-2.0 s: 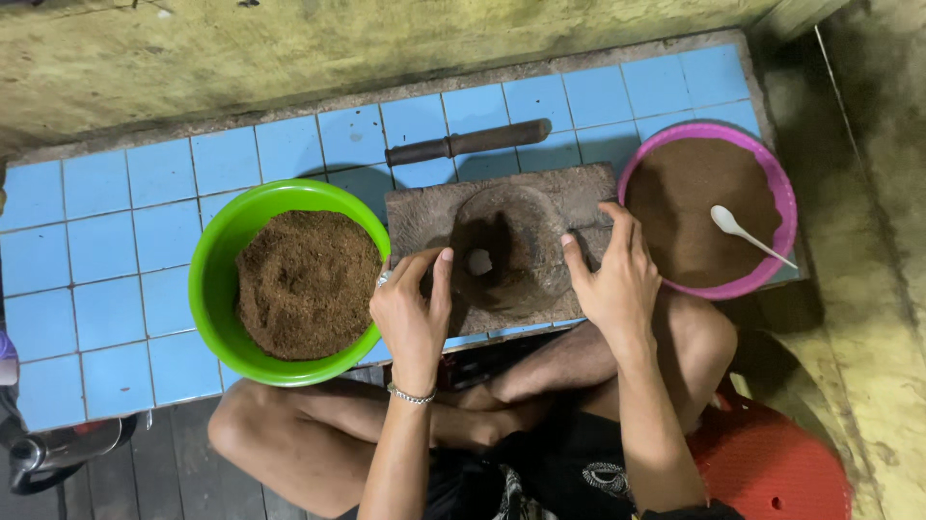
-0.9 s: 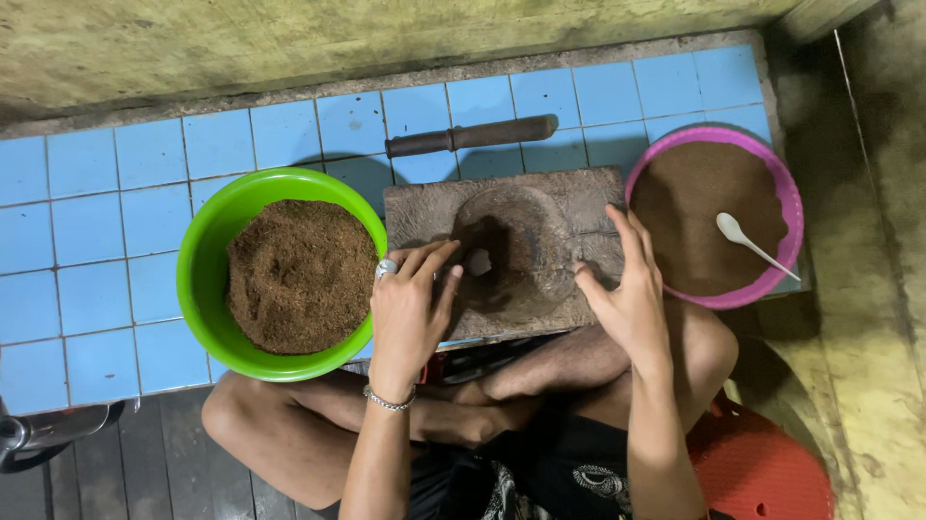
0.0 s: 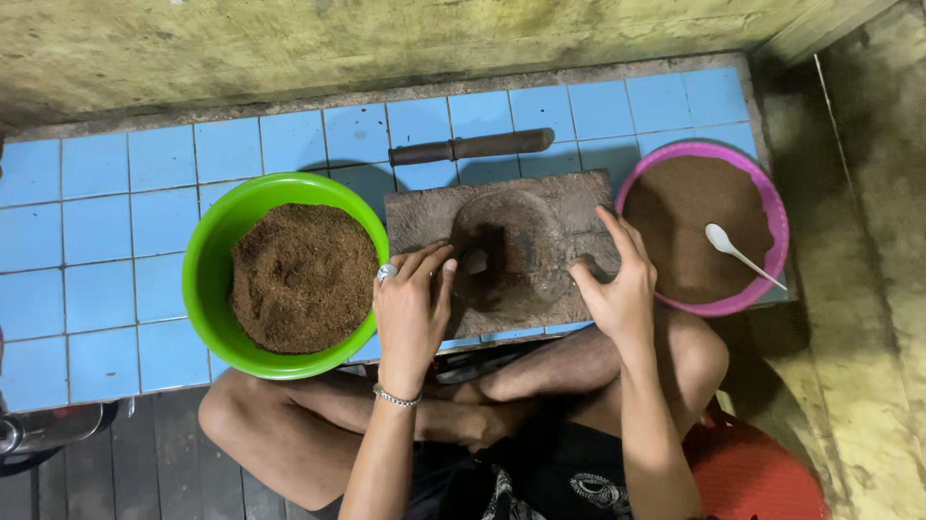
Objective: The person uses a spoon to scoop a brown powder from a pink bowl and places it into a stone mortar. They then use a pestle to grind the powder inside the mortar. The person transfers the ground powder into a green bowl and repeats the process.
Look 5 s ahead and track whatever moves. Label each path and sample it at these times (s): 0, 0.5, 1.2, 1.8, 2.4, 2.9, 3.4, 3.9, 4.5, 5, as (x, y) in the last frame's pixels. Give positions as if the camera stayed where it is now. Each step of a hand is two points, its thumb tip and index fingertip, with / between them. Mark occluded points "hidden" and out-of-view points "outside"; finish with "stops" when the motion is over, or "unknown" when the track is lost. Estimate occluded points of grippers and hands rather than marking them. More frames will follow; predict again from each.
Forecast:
metal spoon: (464, 263) (464, 260) (469, 268) (467, 265) (467, 271) (476, 241) (501, 237) (480, 277) (484, 255) (478, 266)
left hand: (454, 260)/(458, 249) (460, 259)/(456, 250) (467, 279)/(453, 240) (457, 277)/(451, 246) (468, 275)/(456, 260) (471, 265)/(477, 251) (495, 264)/(504, 252) (470, 288)/(477, 282) (480, 266)/(486, 261) (471, 275)/(472, 272)

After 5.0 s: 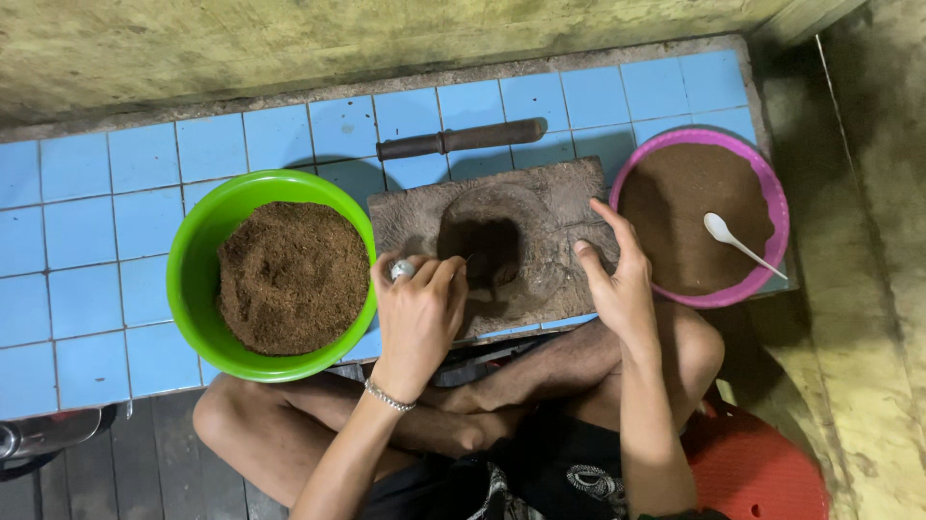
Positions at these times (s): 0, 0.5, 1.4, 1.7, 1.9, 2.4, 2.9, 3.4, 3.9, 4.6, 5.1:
metal spoon: (469, 263) hidden hidden (538, 232) (512, 261) (505, 264) (541, 256) (513, 278) (527, 268) (564, 268) (574, 266)
rectangular stone mortar: (491, 251) (491, 251) (491, 251) (491, 251) (491, 251) (491, 251) (491, 251) (491, 251) (491, 251) (501, 266) (497, 288)
left hand: (462, 272)/(464, 269) (459, 276)/(452, 270) (446, 275)/(439, 262) (427, 261)/(421, 249) (428, 260)/(420, 244) (442, 261)/(433, 245) (441, 262)/(431, 245) (442, 262)/(432, 245) (441, 262)/(431, 247) (415, 277)/(378, 210) (419, 312)/(368, 260)
right hand: (579, 247)/(591, 201) (563, 250)/(573, 214) (494, 256)/(486, 252) (553, 252)/(543, 246) (531, 283)/(512, 275) (533, 275)/(511, 272) (562, 274)/(551, 267) (526, 291)/(512, 287) (547, 276)/(536, 269) (589, 276)/(585, 265) (606, 275)/(599, 266)

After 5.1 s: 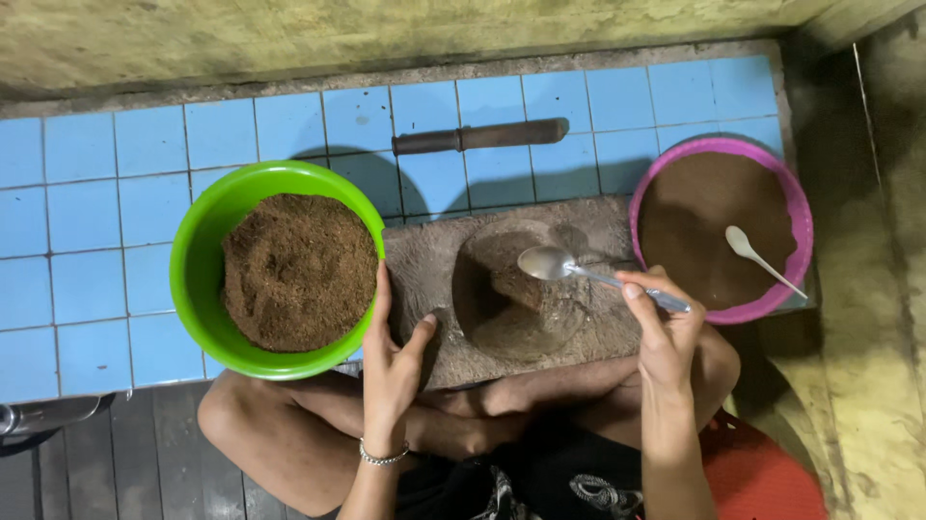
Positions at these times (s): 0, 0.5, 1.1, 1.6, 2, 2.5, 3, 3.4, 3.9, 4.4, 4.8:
metal spoon: (593, 276) (580, 274) (578, 265) (572, 284) (540, 293) (542, 263) (546, 313) (558, 269) stops
left hand: (431, 316)/(381, 260) (429, 309)/(382, 247) (435, 309)/(377, 239) (449, 306)/(389, 242) (466, 293)/(455, 241) (471, 297)/(455, 243) (476, 306)/(460, 246) stops
right hand: (627, 287)/(619, 277) (606, 289)/(602, 277) (598, 282)/(592, 276) (588, 299)/(587, 291) (562, 305)/(548, 295) (556, 282)/(548, 264) (564, 328)/(553, 322) (574, 282)/(564, 273) stops

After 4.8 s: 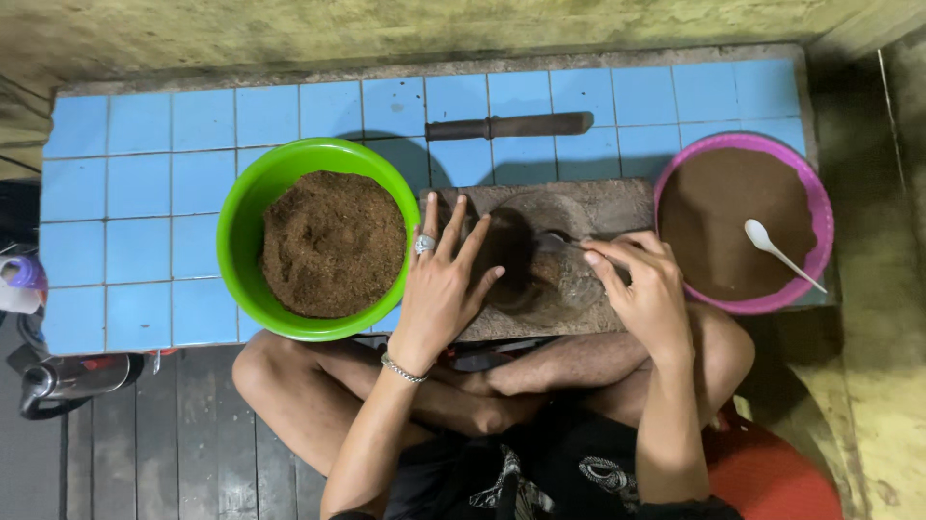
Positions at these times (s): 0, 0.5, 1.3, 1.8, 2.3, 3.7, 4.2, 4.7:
metal spoon: (576, 246) (565, 268) (555, 256) (549, 266) (584, 254) (564, 268) (556, 271) (565, 268)
right hand: (591, 258)/(585, 249) (580, 274)/(569, 268) (567, 277)/(558, 267) (570, 285)/(556, 276) (603, 270)/(593, 259) (575, 282)/(574, 273) (566, 285)/(561, 277) (574, 264)/(571, 266)

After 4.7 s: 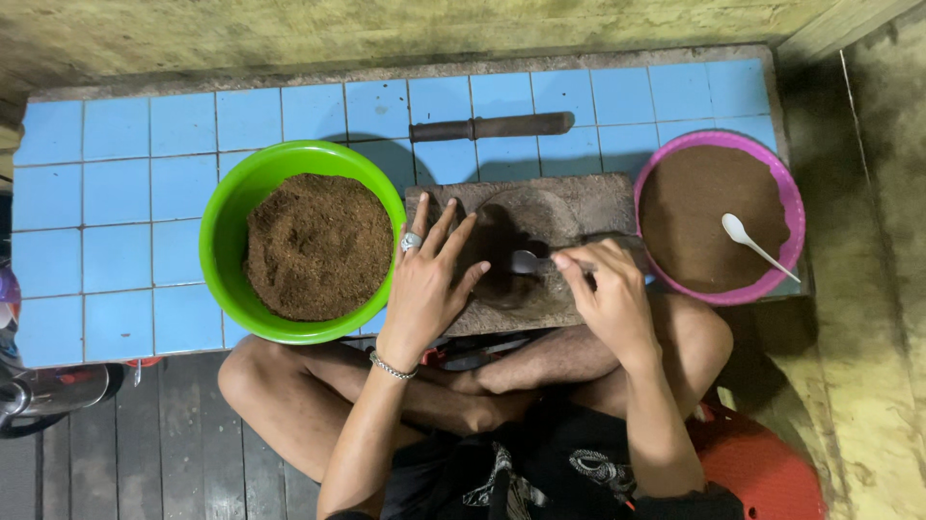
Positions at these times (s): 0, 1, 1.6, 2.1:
metal spoon: (548, 263) (553, 277) (545, 267) (566, 252)
left hand: (491, 266)/(476, 216) (492, 267)/(476, 220) (492, 266)/(477, 218) (479, 246)/(467, 201)
right hand: (557, 259)/(555, 261) (554, 273)/(559, 281) (551, 267)/(549, 266) (573, 249)/(570, 256)

